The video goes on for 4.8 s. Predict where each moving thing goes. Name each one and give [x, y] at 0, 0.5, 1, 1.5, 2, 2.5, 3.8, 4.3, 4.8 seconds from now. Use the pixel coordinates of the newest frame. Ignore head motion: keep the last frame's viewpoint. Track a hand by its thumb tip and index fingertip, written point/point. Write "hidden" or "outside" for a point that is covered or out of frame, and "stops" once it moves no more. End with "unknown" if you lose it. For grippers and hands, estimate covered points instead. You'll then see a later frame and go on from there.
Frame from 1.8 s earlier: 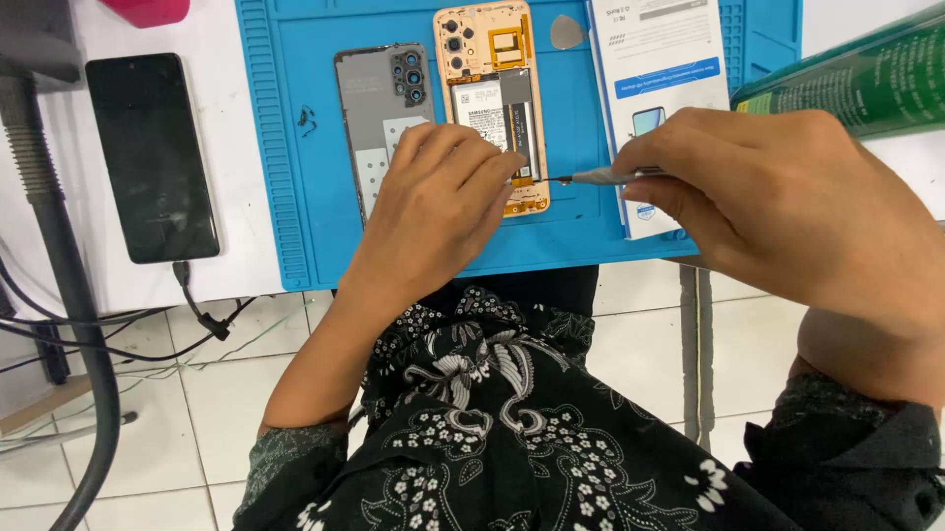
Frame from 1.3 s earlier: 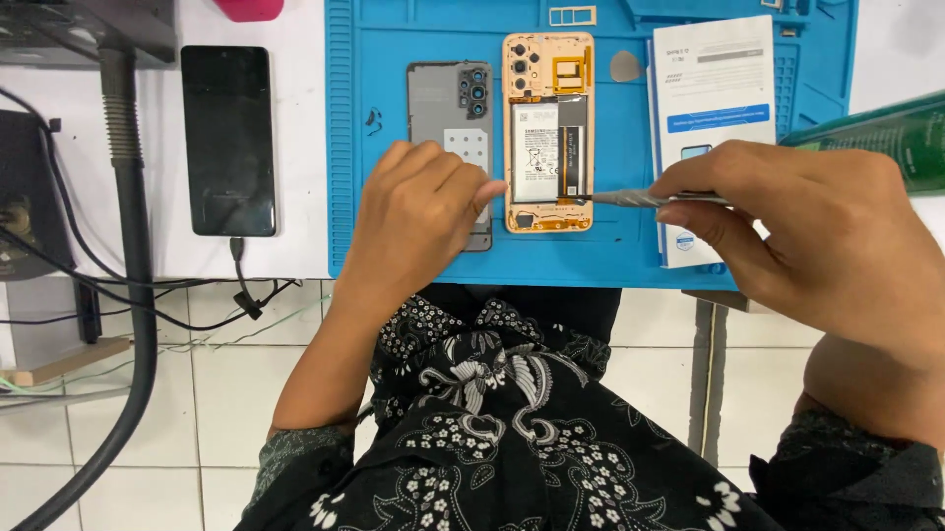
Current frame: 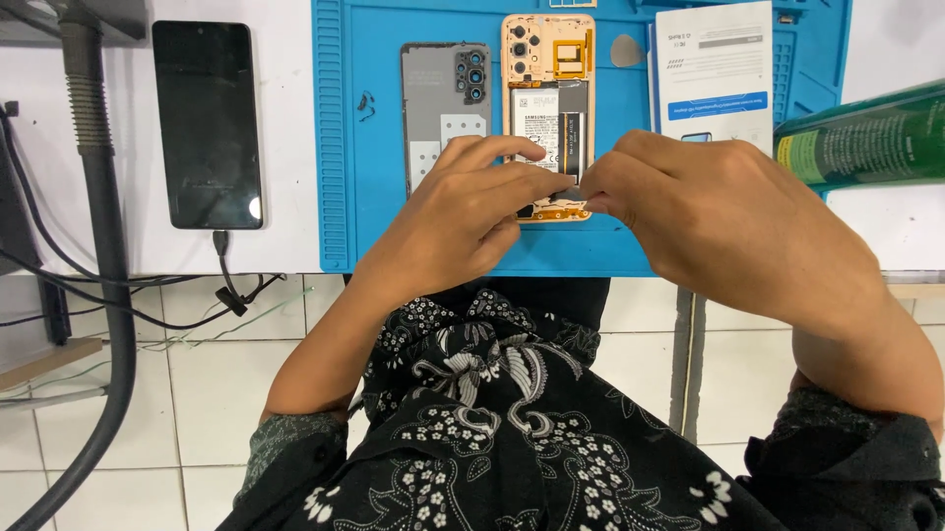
grey precision screwdriver: [579, 193] [575, 194] [557, 194] [551, 186] hidden hidden [602, 193] [583, 194] [577, 193]
left hand: [505, 209]/[565, 185] [507, 207]/[564, 182] [542, 206]/[568, 187] [565, 195]/[562, 188] [579, 220]/[552, 159] [581, 211]/[558, 176] [451, 118]/[454, 86] [431, 132]/[433, 106] [429, 137]/[433, 110]
right hand: [631, 188]/[611, 200] [629, 189]/[605, 199] [573, 202]/[596, 195] [558, 201]/[594, 186] [634, 202]/[600, 209] [618, 195]/[607, 190] [610, 220]/[597, 181] [606, 220]/[586, 185] [636, 200]/[588, 194]

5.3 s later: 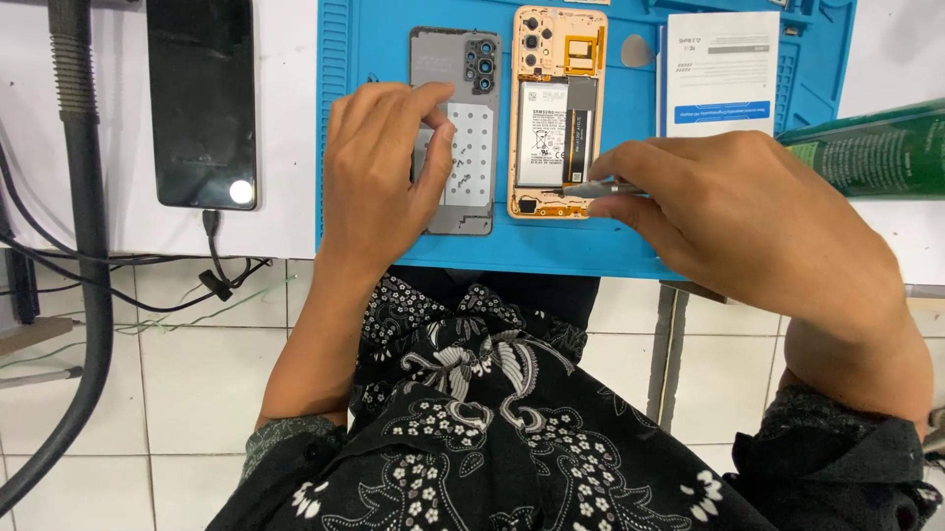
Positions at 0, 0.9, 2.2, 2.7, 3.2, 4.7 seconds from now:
grey precision screwdriver: [602, 189] [603, 189] [589, 207] [583, 212] [564, 214] hidden
left hand: [444, 123]/[451, 95] [460, 134]/[464, 100] [460, 138]/[464, 145] [487, 199]/[517, 180] [501, 196]/[519, 177] [584, 217]/[552, 207]
right hand: [608, 211]/[613, 171] [635, 207]/[608, 180] [618, 219]/[612, 195] [603, 218]/[616, 214] [604, 225]/[592, 222] [626, 214]/[587, 228]

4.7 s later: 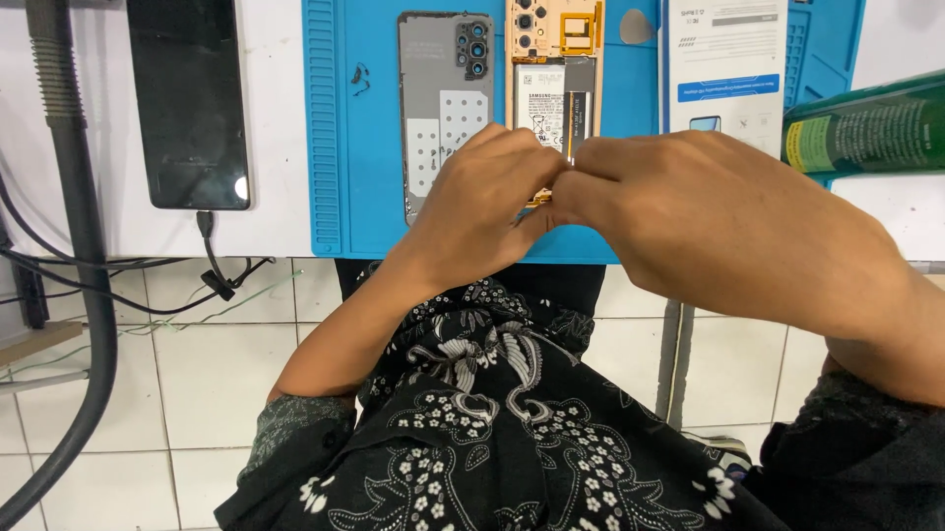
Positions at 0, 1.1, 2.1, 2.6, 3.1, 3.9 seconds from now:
left hand: [585, 203]/[552, 194] [602, 204]/[599, 112] [436, 92]/[436, 64] [435, 108]/[435, 84] stops
right hand: [629, 198]/[589, 214] [584, 195]/[571, 171] [585, 214]/[646, 209] [637, 203]/[595, 205] [590, 222]/[594, 186] [596, 206]/[613, 202]

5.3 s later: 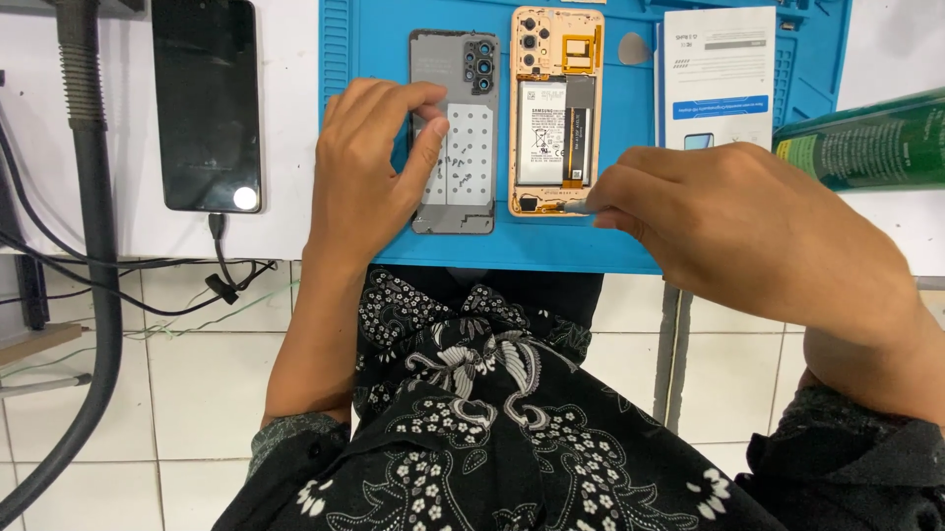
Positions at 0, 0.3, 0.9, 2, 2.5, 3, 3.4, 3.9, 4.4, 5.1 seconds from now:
grey precision screwdriver: [585, 208] [609, 184] [657, 181] [572, 192] [560, 184] [553, 186] [534, 185] hidden hidden hidden
left hand: [441, 120]/[442, 100] [490, 166]/[496, 149] [557, 191]/[525, 221] [419, 161]/[406, 199] [496, 207]/[502, 168] [481, 180]/[515, 162] [520, 203]/[543, 183] [502, 180]/[518, 201] [540, 184]/[516, 196] [525, 176]/[522, 191]
right hand: [610, 215]/[618, 210] [642, 198]/[625, 177] [674, 190]/[672, 174] [596, 196]/[588, 185] [583, 192]/[574, 172] [575, 190]/[586, 176] [552, 190]/[567, 177] [564, 184]/[568, 196] [536, 192]/[580, 200] [560, 175]/[549, 192]

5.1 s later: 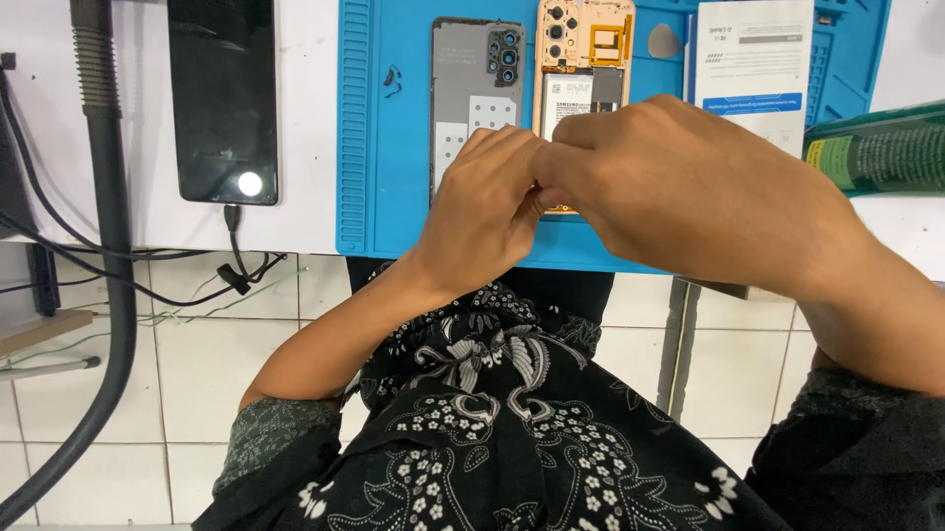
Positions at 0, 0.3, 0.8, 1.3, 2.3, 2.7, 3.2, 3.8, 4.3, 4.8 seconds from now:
left hand: [553, 173]/[550, 189] [566, 177]/[550, 188] [557, 187]/[545, 186] [487, 131]/[472, 125] [585, 189]/[558, 177] [580, 181]/[573, 180] [568, 189]/[578, 177] [536, 184]/[549, 182] [577, 186]/[586, 147] [588, 191]/[550, 178]
right hand: [590, 173]/[577, 189] [589, 170]/[572, 192] [550, 193]/[602, 197] [572, 186]/[634, 187] [633, 164]/[591, 183] [583, 172]/[646, 198] [620, 169]/[588, 173] [530, 216]/[590, 197] [582, 176]/[636, 181] [605, 175]/[602, 192]

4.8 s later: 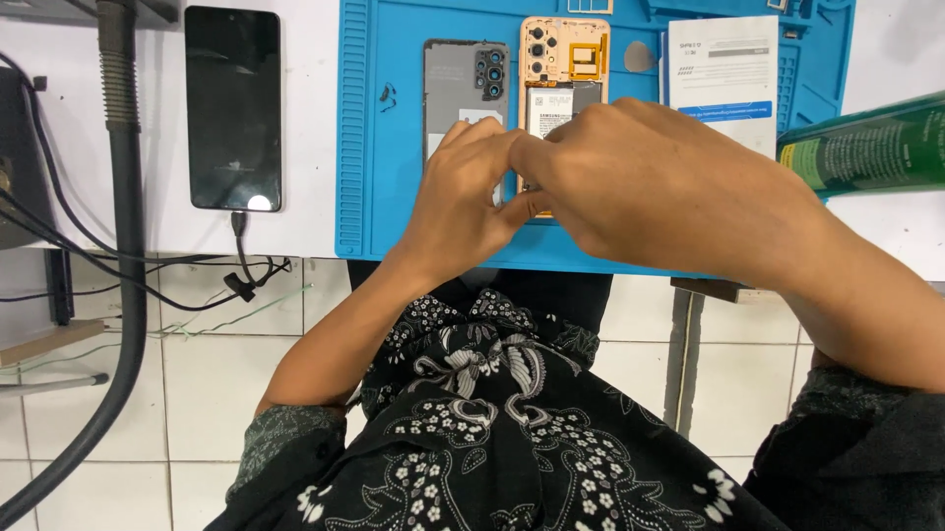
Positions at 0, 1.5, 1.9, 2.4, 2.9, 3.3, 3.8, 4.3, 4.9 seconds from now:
grey precision screwdriver: hidden hidden hidden hidden hidden hidden hidden [545, 183] [563, 174]
left hand: [566, 192]/[531, 181] [557, 195]/[561, 163] [554, 188]/[534, 177] [542, 190]/[543, 197] [551, 187]/[549, 182] [557, 193]/[532, 180] [462, 135]/[436, 113] [433, 128]/[428, 129] [434, 131]/[433, 133]
right hand: [581, 177]/[579, 192] [575, 172]/[598, 179] [595, 178]/[564, 169] [567, 180]/[558, 179] [544, 179]/[563, 169] [568, 188]/[569, 183] [590, 172]/[605, 202] [555, 199]/[613, 184] [564, 200]/[578, 166]

